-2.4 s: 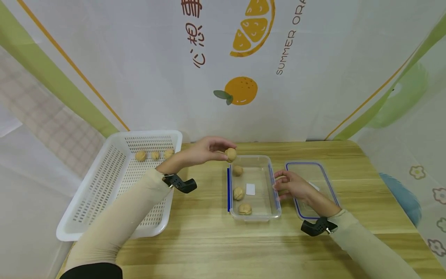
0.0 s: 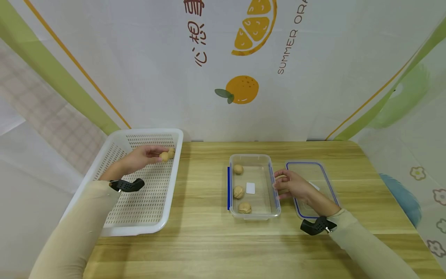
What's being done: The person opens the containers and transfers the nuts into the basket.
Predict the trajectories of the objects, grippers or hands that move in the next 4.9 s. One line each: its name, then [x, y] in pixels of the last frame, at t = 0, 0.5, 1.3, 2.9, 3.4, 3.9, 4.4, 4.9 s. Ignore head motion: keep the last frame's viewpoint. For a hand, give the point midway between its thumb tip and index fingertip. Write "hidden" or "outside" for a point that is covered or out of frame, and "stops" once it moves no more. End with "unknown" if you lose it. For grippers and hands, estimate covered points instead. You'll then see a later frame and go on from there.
walnut: [164, 157] [167, 162] stops
left hand: [162, 155] [164, 160] [168, 164] [159, 150] [161, 144] [167, 143] [180, 146] [192, 149]

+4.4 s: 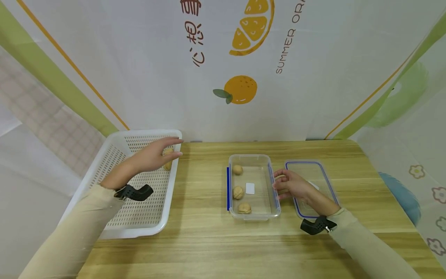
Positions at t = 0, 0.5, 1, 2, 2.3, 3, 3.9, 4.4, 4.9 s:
left hand: [178, 147] [191, 150] [208, 153] [243, 173] [250, 179] [248, 195] [244, 206] [241, 209] [242, 210]

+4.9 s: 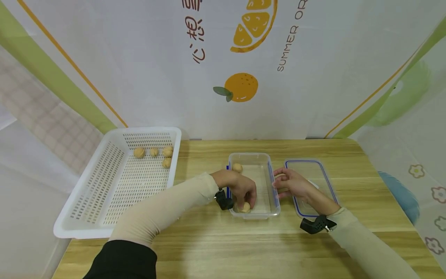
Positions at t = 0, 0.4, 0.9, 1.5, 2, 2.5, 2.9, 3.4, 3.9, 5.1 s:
walnut: [245, 207] [245, 204] [247, 201] [252, 186] [245, 175] [228, 165] [214, 159] [198, 155] [179, 152] [149, 152]
left hand: [242, 209] [244, 206] [247, 201] [252, 186] [245, 175] [226, 166] [212, 159] [195, 154] [176, 151] [145, 150]

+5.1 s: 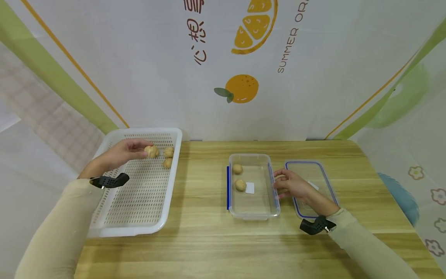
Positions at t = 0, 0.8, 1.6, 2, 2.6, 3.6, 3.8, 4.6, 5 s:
walnut: [151, 152] [153, 157] [152, 163] stops
left hand: [146, 150] [150, 157] [150, 162] [150, 160] [148, 157] [139, 150] [141, 149] [164, 146] [175, 150]

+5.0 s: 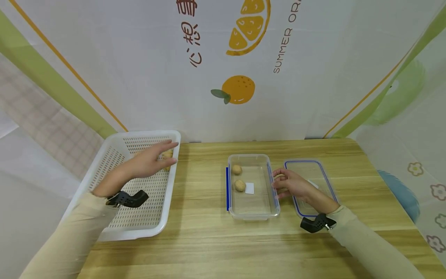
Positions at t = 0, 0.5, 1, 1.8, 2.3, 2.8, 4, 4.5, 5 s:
left hand: [174, 152] [191, 157] [207, 161] [232, 168] [244, 175] [244, 180] [240, 188] [242, 185] [245, 182]

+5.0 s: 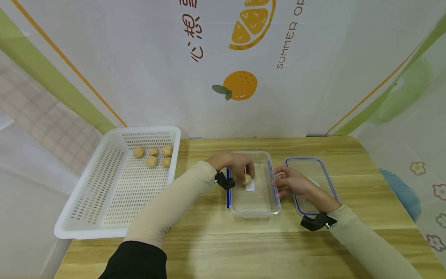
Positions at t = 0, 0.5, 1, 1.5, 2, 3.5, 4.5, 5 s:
walnut: [246, 179] [248, 174] [244, 169] [234, 162] [216, 157] [161, 156] [137, 159] [136, 162]
left hand: [246, 180] [247, 177] [244, 172] [233, 164] [217, 159] [160, 157] [138, 158] [135, 160]

